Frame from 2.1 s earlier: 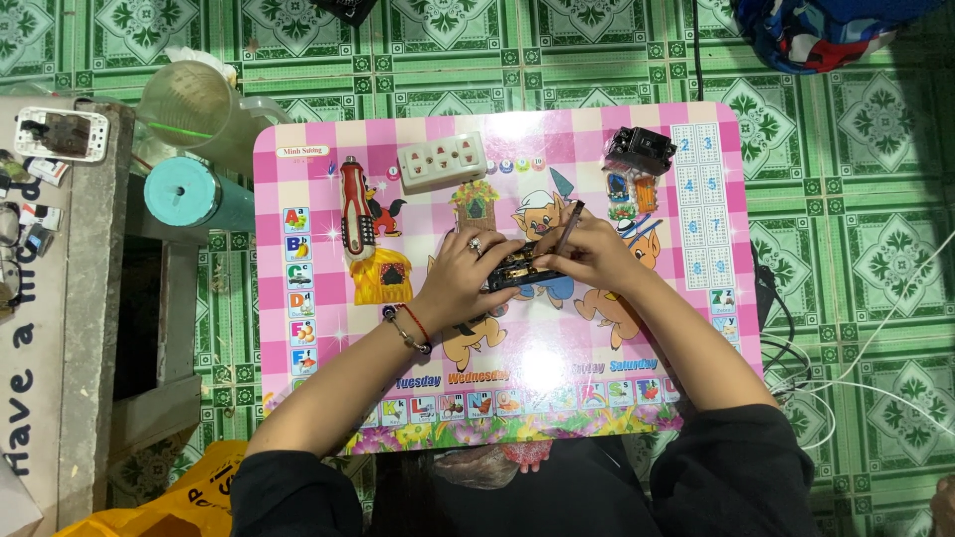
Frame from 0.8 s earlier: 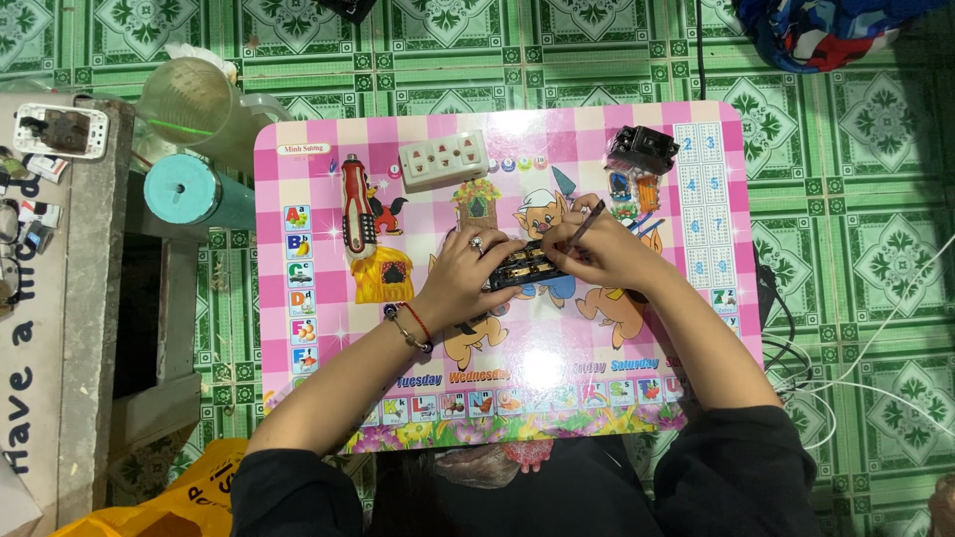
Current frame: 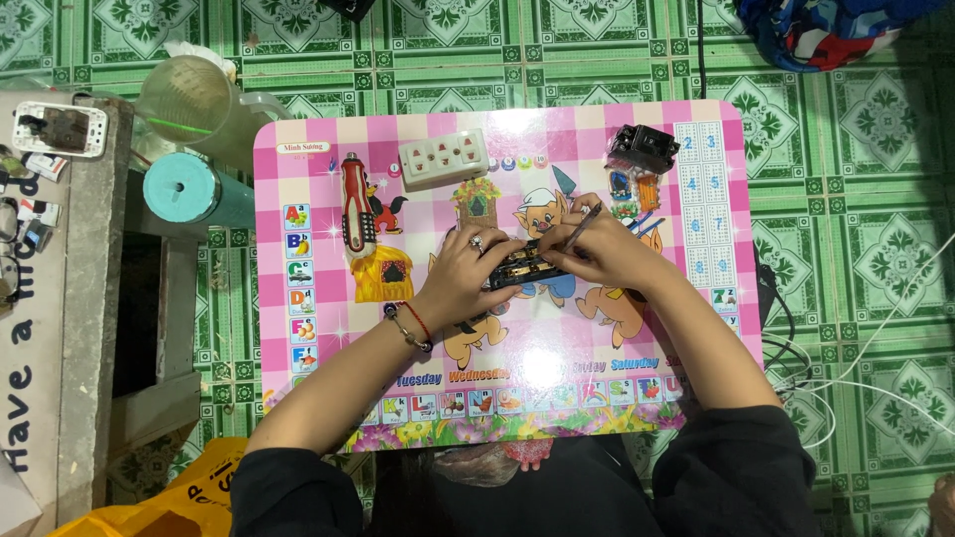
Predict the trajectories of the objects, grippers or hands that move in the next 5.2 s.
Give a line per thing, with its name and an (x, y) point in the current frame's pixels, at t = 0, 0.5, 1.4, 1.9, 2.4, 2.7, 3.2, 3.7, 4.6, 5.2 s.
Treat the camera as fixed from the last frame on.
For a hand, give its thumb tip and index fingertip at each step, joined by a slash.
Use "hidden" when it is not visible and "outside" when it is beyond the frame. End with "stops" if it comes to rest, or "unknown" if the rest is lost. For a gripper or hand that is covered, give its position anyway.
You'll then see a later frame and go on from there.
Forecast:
thin metal screwdriver: (579, 230) (592, 234) (589, 226) (615, 206) (573, 210) (561, 208) (552, 224) (609, 217) (568, 246) (578, 241)
left hand: (519, 286)/(523, 244) (520, 285)/(522, 244) (518, 284)/(522, 244) (524, 282)/(524, 242) (526, 274)/(526, 239) (526, 274)/(528, 242) (512, 275)/(515, 234) (503, 286)/(515, 251) stops
right hand: (541, 255)/(539, 251) (546, 257)/(548, 249) (554, 249)/(554, 238) (567, 229)/(568, 225) (558, 225)/(549, 222) (553, 235)/(564, 239) (533, 254)/(541, 247) (556, 241)/(558, 232) (537, 257)/(538, 247) (539, 254)/(542, 247)

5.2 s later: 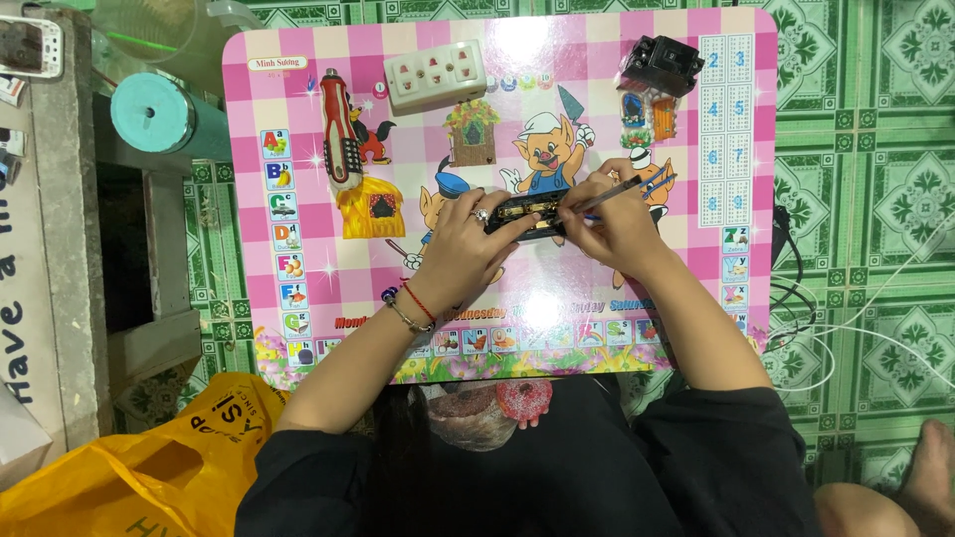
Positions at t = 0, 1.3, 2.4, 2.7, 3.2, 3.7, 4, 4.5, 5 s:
black socket base with brass contacts: (528, 216) (527, 217) (528, 218) (528, 220) (515, 223) (509, 231) (508, 230) (514, 232) (505, 246)
thin metal screwdriver: (603, 195) (636, 198) (625, 197) (620, 191) (579, 191) (557, 200) (550, 203) (548, 185) (490, 207)
left hand: (513, 239)/(534, 217) (516, 233)/(515, 229) (460, 180)/(461, 173) (474, 196)/(473, 177) (501, 248)/(498, 202) (504, 255)/(505, 213) (507, 252)/(510, 209) (508, 254)/(511, 211) (493, 265)/(493, 230)
right hand: (559, 209)/(562, 202) (558, 214)/(570, 214) (565, 196)/(560, 195) (563, 196)/(558, 198) (534, 208)/(538, 199) (519, 215)/(528, 205) (513, 217)/(524, 207) (509, 212)/(517, 206) (496, 238)/(505, 230)

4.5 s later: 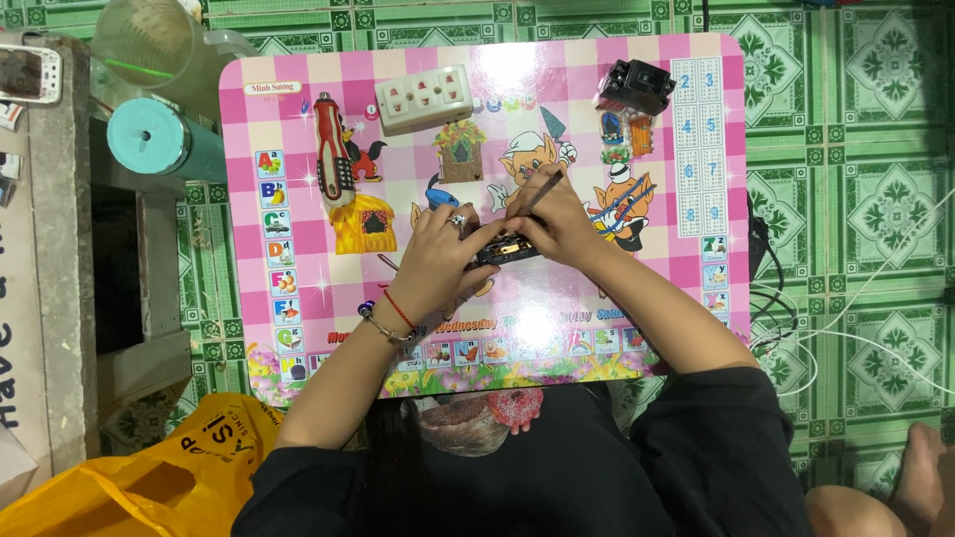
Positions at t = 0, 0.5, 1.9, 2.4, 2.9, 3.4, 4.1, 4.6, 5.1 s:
black socket base with brass contacts: (503, 246) (495, 260) (518, 262) stops
thin metal screwdriver: (534, 200) (479, 222) hidden hidden hidden hidden hidden hidden hidden
left hand: (498, 268)/(500, 226) (484, 279)/(483, 245) (512, 228)/(524, 214) (524, 228)/(535, 199) (527, 231)/(521, 208) (524, 230)/(515, 219) (534, 240)/(510, 227) (514, 228)/(499, 217) (512, 228)/(496, 222)
right hand: (497, 226)/(505, 221) (485, 252)/(494, 245) (498, 250)/(502, 243) (501, 240)/(508, 246) (502, 241)/(509, 248) (492, 247)/(504, 255) (660, 146)/(738, 86) (501, 249)/(495, 234) (504, 230)/(499, 229)

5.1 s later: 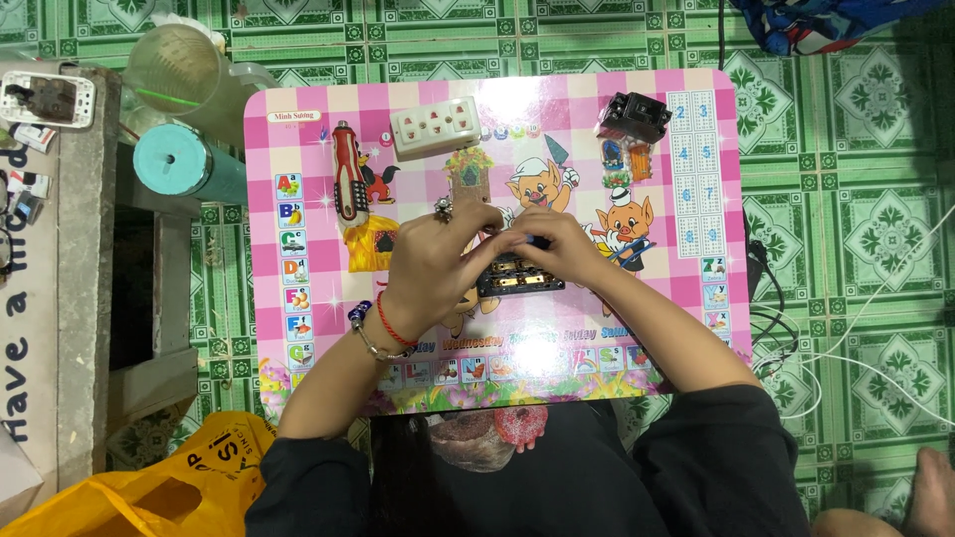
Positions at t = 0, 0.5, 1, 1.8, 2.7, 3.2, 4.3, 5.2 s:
thin metal screwdriver: hidden hidden hidden hidden (498, 229) (495, 226) (482, 212) (484, 206)
left hand: (512, 238)/(497, 232) (513, 248)/(500, 238) (514, 250)/(500, 238) (512, 224)/(513, 213) (496, 217)/(505, 164) (483, 207)/(484, 145) (475, 202)/(471, 140) (497, 202)/(506, 163)
right hand: (505, 245)/(500, 244) (514, 230)/(494, 222) (514, 229)/(517, 221) (512, 233)/(505, 222) (507, 241)/(504, 228) (508, 240)/(503, 231) (515, 232)/(512, 219) (513, 234)/(510, 226)

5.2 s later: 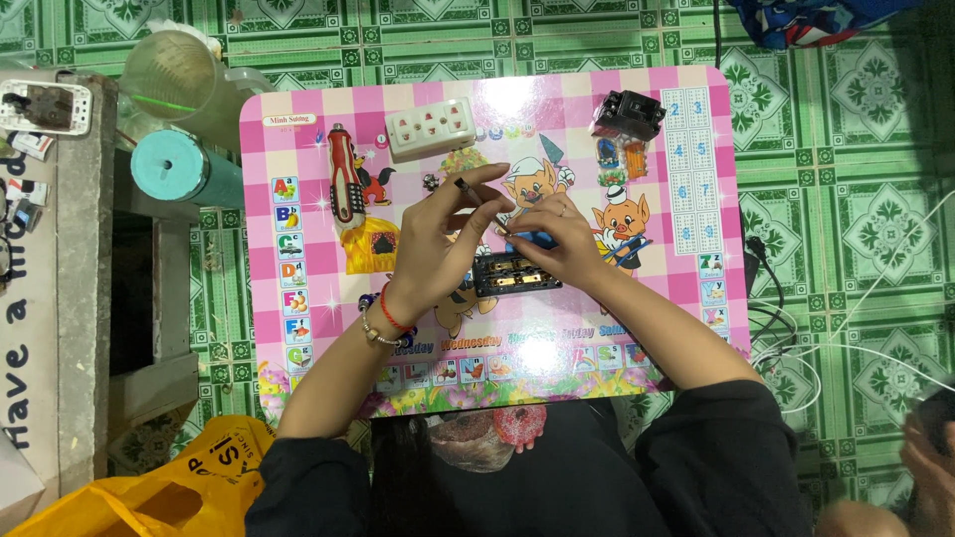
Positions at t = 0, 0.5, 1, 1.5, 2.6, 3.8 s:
thin metal screwdriver: (480, 206) (474, 201) (450, 197) (405, 218) (399, 232) (404, 239)
left hand: (493, 202)/(502, 162) (487, 195)/(498, 162) (487, 197)/(489, 166) (460, 217)/(449, 199) (460, 230)/(444, 235) (468, 234)/(454, 238)

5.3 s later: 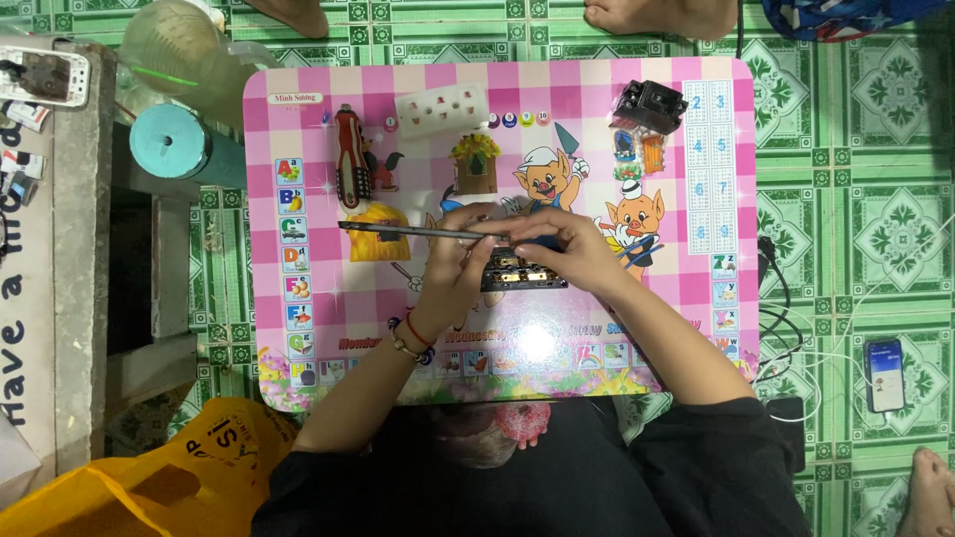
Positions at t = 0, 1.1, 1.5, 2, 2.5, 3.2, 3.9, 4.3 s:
black socket base with brass contacts: (522, 268) (509, 255) stops
thin metal screwdriver: (421, 231) (451, 209) (465, 210) (478, 214) (488, 212) (503, 227) (494, 218) (488, 220)
left hand: (487, 238)/(488, 210) (490, 231)/(488, 233) (495, 231)/(490, 231) (503, 236)/(493, 235) (496, 235)/(503, 211) (500, 240)/(504, 227) stops
right hand: (512, 253)/(510, 229) (513, 275)/(501, 223) stops

